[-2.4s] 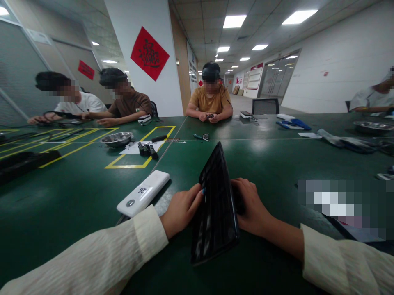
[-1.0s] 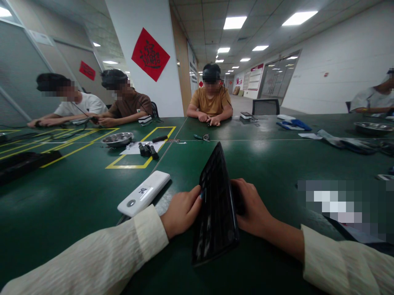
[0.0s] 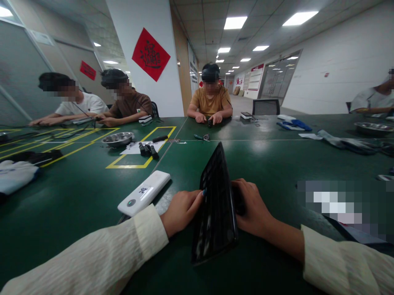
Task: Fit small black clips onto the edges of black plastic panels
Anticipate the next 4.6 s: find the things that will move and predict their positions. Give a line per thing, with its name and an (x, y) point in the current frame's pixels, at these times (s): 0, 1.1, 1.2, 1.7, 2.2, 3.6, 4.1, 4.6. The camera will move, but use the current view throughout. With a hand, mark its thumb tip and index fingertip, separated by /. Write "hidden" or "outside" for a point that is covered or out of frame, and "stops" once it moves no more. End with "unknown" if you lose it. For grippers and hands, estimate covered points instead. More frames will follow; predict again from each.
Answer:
black plastic panel with mount: (216, 208) (216, 209) (216, 209) (217, 208) (217, 208) (213, 198) (211, 196) (215, 198)

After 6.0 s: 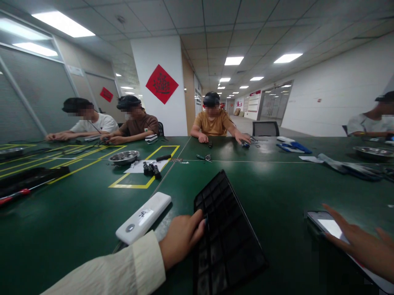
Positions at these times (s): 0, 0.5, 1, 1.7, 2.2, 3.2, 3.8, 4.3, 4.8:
black plastic panel with mount: (226, 234) (230, 234) (231, 229) (216, 226) stops
smartphone with lit screen: (345, 242) (354, 242) (353, 239) stops
left hand: (204, 221)/(202, 226) (207, 219)/(205, 225) (209, 215)/(208, 219) (208, 214)/(208, 221) (209, 217)/(210, 223) (210, 217)/(209, 224) (209, 216)/(208, 225) (210, 214)/(209, 229) (209, 217)/(209, 225)
right hand: (325, 227)/(322, 211) (319, 217)/(322, 197) (233, 220)/(228, 211) (232, 228)/(235, 205) (234, 228)/(236, 210) stops

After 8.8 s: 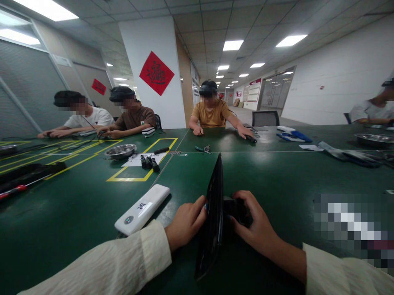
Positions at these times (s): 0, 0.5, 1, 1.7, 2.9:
left hand: (208, 208)/(209, 212) (208, 206)/(205, 222) (207, 204)/(208, 213) (208, 207)/(207, 218) (207, 207)/(207, 216)

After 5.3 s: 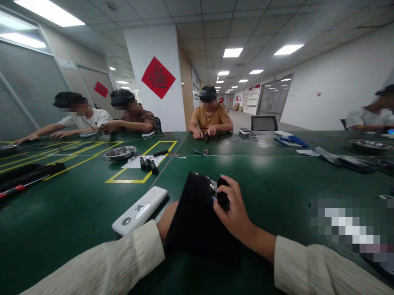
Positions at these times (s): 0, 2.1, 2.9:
black plastic panel with mount: (202, 218) (222, 203) (279, 182)
right hand: (217, 201)/(217, 192) (189, 224)/(191, 210) (259, 185)/(252, 180)

